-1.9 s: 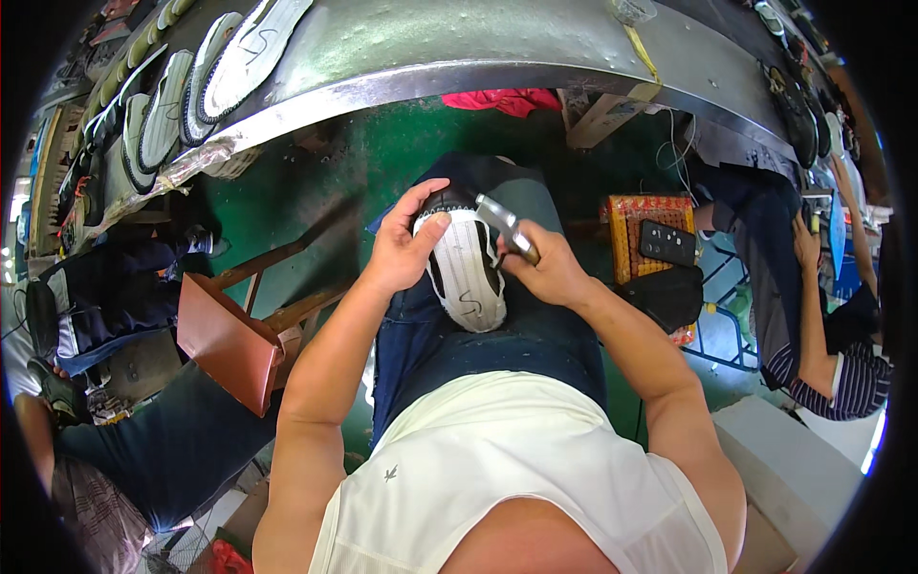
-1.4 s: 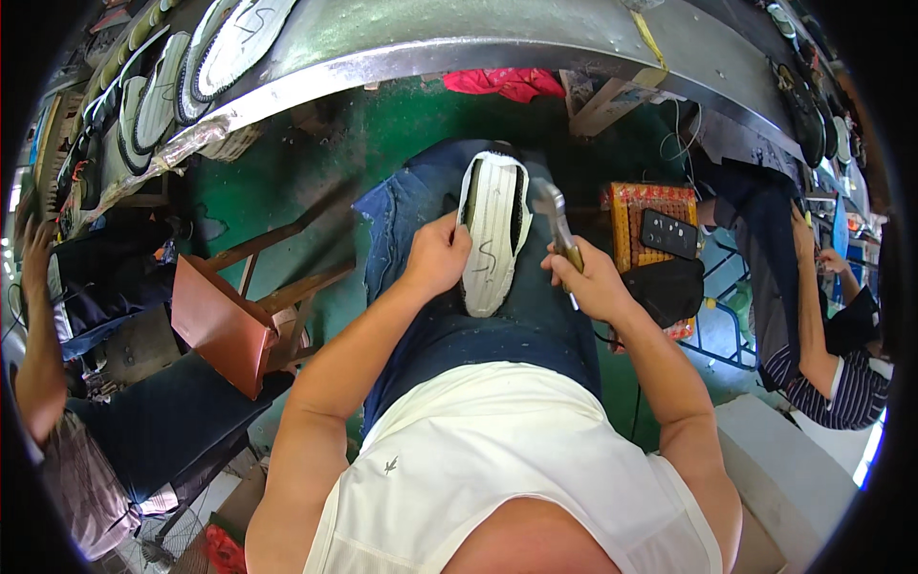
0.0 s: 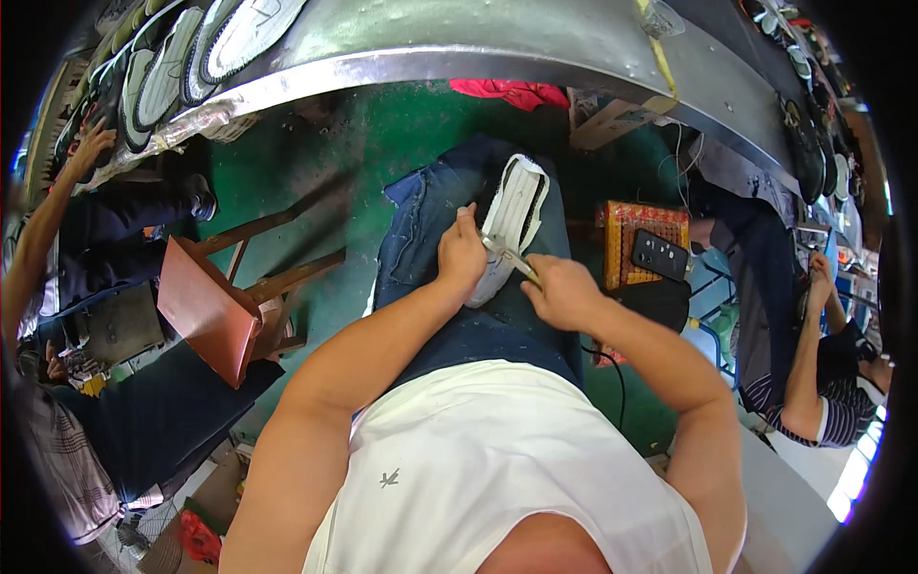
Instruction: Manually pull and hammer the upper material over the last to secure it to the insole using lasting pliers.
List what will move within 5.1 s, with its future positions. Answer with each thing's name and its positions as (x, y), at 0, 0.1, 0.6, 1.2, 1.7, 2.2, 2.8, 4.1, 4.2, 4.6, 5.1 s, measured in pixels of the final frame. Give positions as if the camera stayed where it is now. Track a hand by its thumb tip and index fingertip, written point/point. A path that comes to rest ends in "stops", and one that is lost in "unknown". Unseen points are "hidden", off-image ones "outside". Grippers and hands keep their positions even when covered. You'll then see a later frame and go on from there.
metal lasting pliers with yellow handles: (516, 261) (523, 257) (537, 214) (513, 181) (513, 228) (581, 234) (537, 267) (545, 257) (550, 253) (514, 247) (521, 255)
black shoe with black laces on a last: (509, 227) (510, 227) (522, 225) (498, 230) (497, 231) (496, 200) (492, 245) (506, 247) (508, 249) (492, 249) (501, 243)
left hand: (461, 211)/(475, 208) (461, 209)/(475, 208) (504, 227)/(496, 197) (491, 233)/(499, 195) (476, 257)/(457, 223) (476, 236)/(464, 163) (469, 244)/(467, 237) (497, 232)/(486, 239) (496, 220)/(489, 226) (478, 211)/(489, 210) (502, 210)/(507, 211)
right hand: (530, 285)/(537, 273) (537, 282)/(543, 269) (567, 238)/(564, 216) (532, 199)/(536, 197) (526, 252)/(535, 254) (575, 253)/(565, 259) (547, 302)/(547, 295) (550, 279)/(551, 288) (551, 272)/(564, 290) (520, 271)/(534, 274) (510, 271)/(512, 288)

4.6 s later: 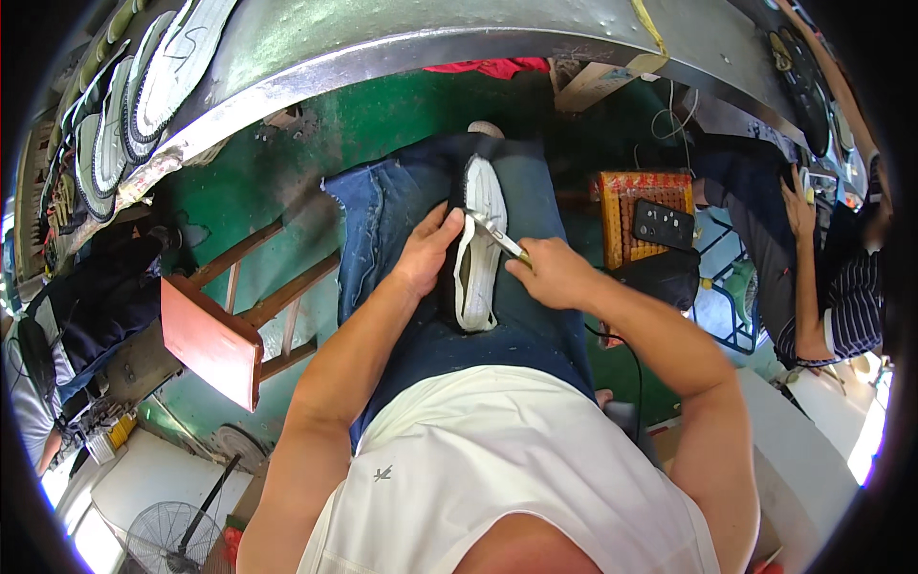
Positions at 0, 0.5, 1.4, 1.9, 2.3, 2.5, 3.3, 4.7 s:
metal lasting pliers with yellow handles: (501, 240) (508, 248) (527, 196) (502, 275) (524, 293) (518, 291) (511, 272) (519, 242)
black shoe with black laces on a last: (478, 244) (486, 237) (482, 247) (488, 246) (494, 252) (497, 246) (489, 246) (484, 247)
left hand: (456, 208)/(471, 201) (481, 203)/(490, 200) (494, 213)/(474, 208) (502, 215)/(488, 206) (506, 239)/(487, 207) (501, 259)/(483, 204) (483, 288)/(447, 220) (479, 219)/(466, 199)
right hand: (510, 266)/(526, 265) (500, 267)/(505, 283) (542, 224)/(559, 231) (543, 298)/(545, 280) (537, 312)/(546, 302) (545, 317)/(552, 308) (527, 289)/(540, 285) (514, 264)/(525, 282)

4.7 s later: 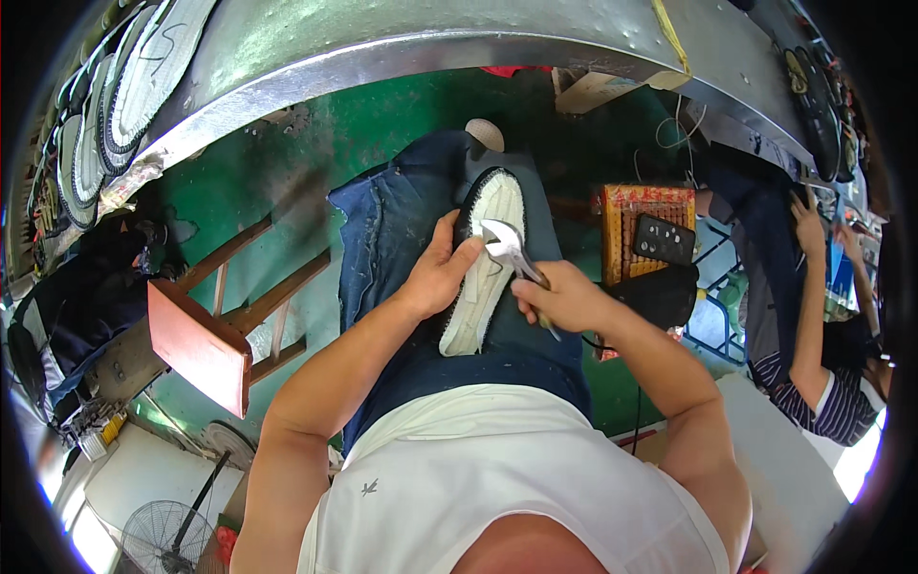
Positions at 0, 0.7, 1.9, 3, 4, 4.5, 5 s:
metal lasting pliers with yellow handles: (518, 261) (513, 257) (579, 217) (573, 10) stops
black shoe with black laces on a last: (480, 264) (478, 257) (477, 263) (467, 258) (450, 257) (452, 262) (452, 248)
left hand: (477, 236)/(464, 211) (489, 214)/(482, 209) (493, 244)/(454, 208) (432, 246)/(414, 220) (437, 247)/(441, 232) (416, 257)/(435, 271) (454, 262)/(461, 265)
right hand: (513, 286)/(523, 304) (503, 285)/(510, 300) (567, 245)/(575, 245) (511, 303)/(523, 311) (485, 231)/(475, 226) (513, 250)/(512, 241) (471, 276)/(470, 285)

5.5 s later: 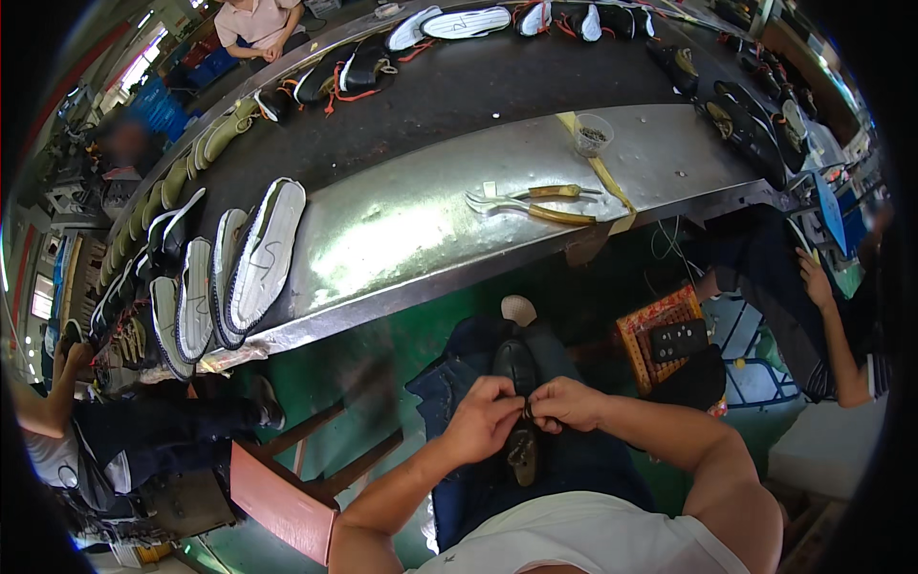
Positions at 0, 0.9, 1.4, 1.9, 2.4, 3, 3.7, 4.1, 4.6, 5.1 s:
metal lasting pliers with yellow handles: (542, 204) (542, 204) (542, 204) (542, 204) (542, 204) (542, 204) (617, 259) (573, 404) (542, 426) (525, 402)
black shoe with black laces on a last: (518, 406) (517, 394) (632, 163) (598, 68) (594, 64) (591, 66) (591, 66) (591, 66) hidden hidden
black shoe with orange laces and white insole: (468, 23) (468, 23) (468, 23) (468, 23) (482, 21) (386, 127) (407, 249) (504, 428) (509, 438) (503, 429)
black shoe with orange laces and white insole: (413, 29) (413, 29) (413, 29) (413, 29) (424, 17) (336, 133) (330, 308) stops
left hand: (513, 420)/(523, 404) (502, 444)/(498, 435) (373, 217)/(374, 214) (417, 52)/(392, 40) (460, 30)/(434, 35) (375, 171)/(339, 198) (461, 180)/(427, 155) (505, 396)/(475, 346) (481, 401)/(477, 362) (480, 387)/(473, 362)
right hand: (528, 411)/(531, 419) (520, 458)/(545, 402) (683, 183)/(644, 163) (593, 77)/(621, 70) (581, 90)/(617, 67) (593, 109)/(593, 85) (612, 298)/(609, 271) (583, 438)/(569, 423) (549, 445)/(535, 450) (536, 425)/(548, 426)

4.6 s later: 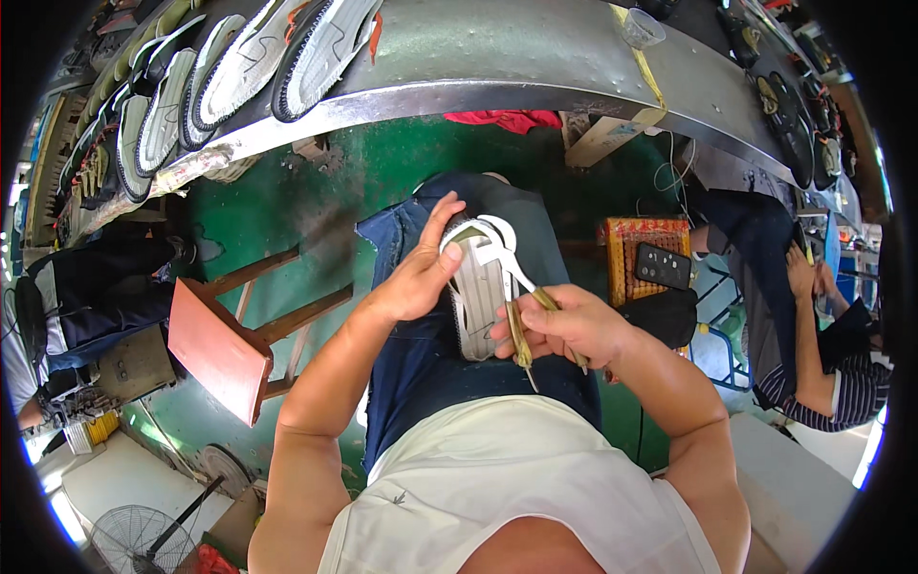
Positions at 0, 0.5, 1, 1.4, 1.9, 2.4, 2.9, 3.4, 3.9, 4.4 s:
metal lasting pliers with yellow handles: (519, 287) (503, 259) (502, 258) (519, 234) (530, 253) (563, 291) (520, 299) (525, 290) (543, 266) (524, 251)
black shoe with orange laces and white insole: (480, 290) (473, 279) (470, 279) (475, 279) (482, 281) (508, 283) (511, 285) (502, 267) stops
left hand: (456, 242)/(460, 204) (456, 231)/(454, 202) (454, 234)/(453, 206) (459, 234)/(455, 201) (465, 291)/(464, 248) (489, 328)/(470, 265) (471, 282)/(480, 265) (464, 266)/(459, 250) (492, 287)/(499, 248) (482, 302)/(473, 256)
right hand: (523, 312)/(502, 316) (509, 290)/(520, 296) (513, 281)/(526, 276) (517, 281)/(530, 285) (514, 284)/(521, 279) (568, 321)/(574, 310) (560, 323)/(561, 307) (551, 315)/(547, 286) (561, 289)/(569, 281) (534, 276)/(548, 278)

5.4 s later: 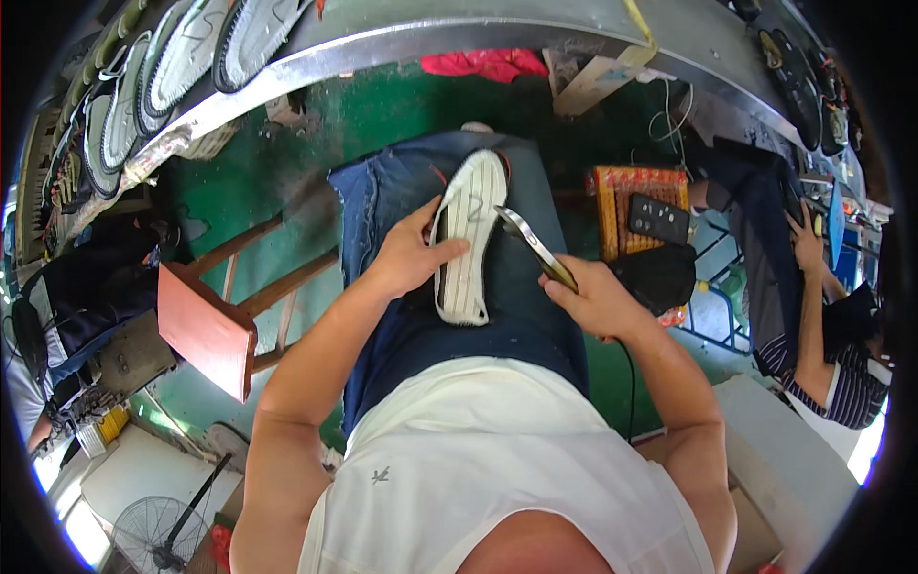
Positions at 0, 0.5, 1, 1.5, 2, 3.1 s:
metal lasting pliers with yellow handles: (538, 248) (514, 236) (497, 229) (494, 240) (525, 178) (483, 260)
left hand: (463, 223)/(459, 202) (459, 233)/(457, 236) (438, 199)/(465, 202) (460, 190)/(471, 188) (482, 198)/(481, 197) (486, 212)/(484, 207)
right hand: (549, 285)/(549, 275) (532, 267)/(536, 259) (511, 259)/(530, 258) (489, 262)/(489, 278) (530, 207)/(533, 231) (532, 283)/(534, 266)

